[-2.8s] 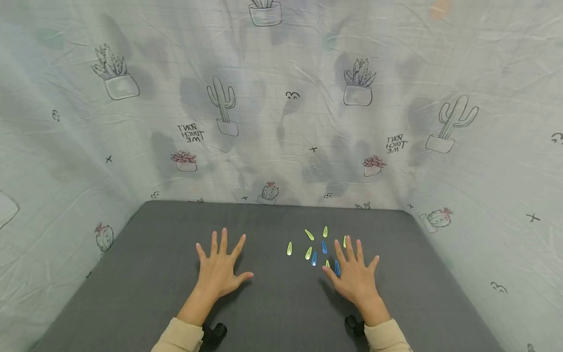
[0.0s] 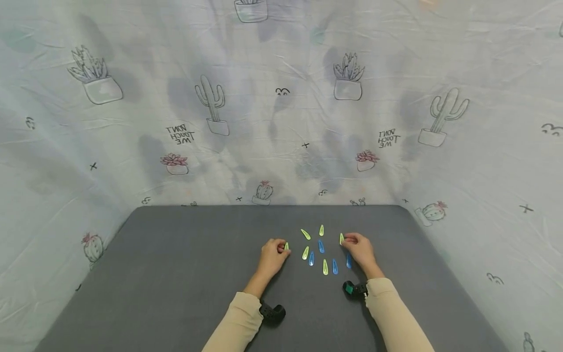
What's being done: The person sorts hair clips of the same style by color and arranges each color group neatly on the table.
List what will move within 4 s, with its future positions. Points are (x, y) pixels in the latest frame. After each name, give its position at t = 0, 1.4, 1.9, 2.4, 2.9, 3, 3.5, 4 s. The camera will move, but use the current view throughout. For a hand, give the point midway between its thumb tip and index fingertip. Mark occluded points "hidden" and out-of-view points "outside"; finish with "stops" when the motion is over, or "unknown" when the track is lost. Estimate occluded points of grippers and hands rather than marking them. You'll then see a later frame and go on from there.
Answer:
light green snap hair clip: (287, 247) (285, 251) (274, 252) (246, 247) stops
left hand: (285, 249) (282, 251) (270, 251) (242, 247) stops

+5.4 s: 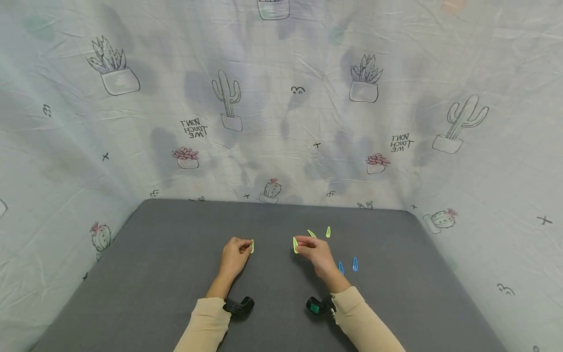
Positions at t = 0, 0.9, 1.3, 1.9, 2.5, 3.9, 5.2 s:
light green snap hair clip: (296, 245) (262, 245) (257, 243) stops
right hand: (293, 245) (260, 245) (255, 244) (253, 244) (253, 244) (299, 251) (330, 267)

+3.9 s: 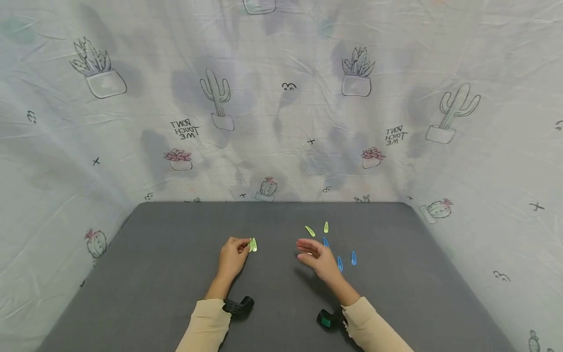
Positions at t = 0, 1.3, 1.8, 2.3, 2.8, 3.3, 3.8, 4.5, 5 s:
light green snap hair clip: (329, 266) (329, 266) (329, 266) (329, 265) (327, 264) (326, 261) (322, 257) (302, 258) (283, 258)
right hand: (296, 250) (328, 265) (329, 265) (327, 267) (327, 266) (325, 262) (319, 257) (298, 258) (280, 258)

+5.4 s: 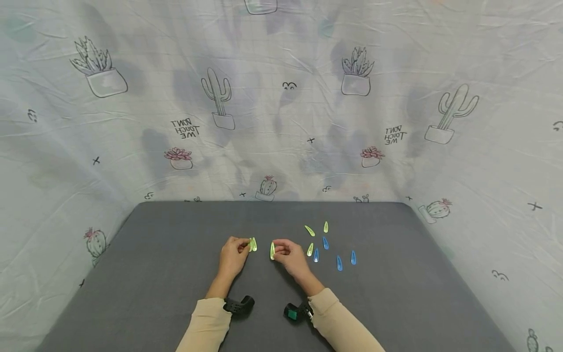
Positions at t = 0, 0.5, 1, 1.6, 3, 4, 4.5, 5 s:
light green snap hair clip: (273, 251) (262, 245) stops
right hand: (270, 252) (260, 245) (257, 242) (257, 242) (284, 243) (310, 247) stops

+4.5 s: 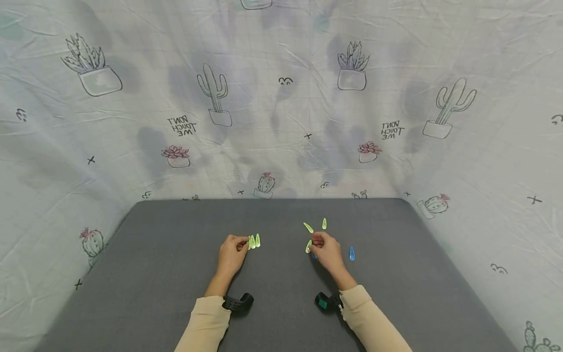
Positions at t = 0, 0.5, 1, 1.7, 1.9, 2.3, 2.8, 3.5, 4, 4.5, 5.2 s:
light green snap hair clip: (309, 246) (309, 245) (309, 242) (310, 240) (308, 240) (305, 237) (292, 239) (270, 241) (265, 239) stops
right hand: (309, 242) (306, 243) (306, 242) (307, 240) (305, 239) (301, 236) (288, 238) (267, 241) (261, 238) stops

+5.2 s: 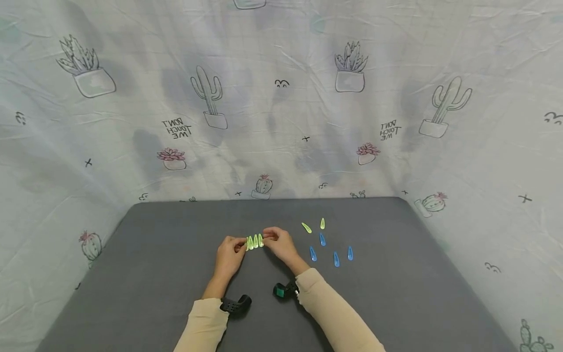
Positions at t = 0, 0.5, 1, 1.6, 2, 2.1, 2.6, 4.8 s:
light green snap hair clip: (322, 224) (322, 224) (322, 224) (322, 224) (323, 222) (323, 222) (322, 221) (285, 236)
right hand: (259, 237) (280, 231) (304, 227) (321, 223) (322, 224) (322, 224) (321, 223) (283, 235)

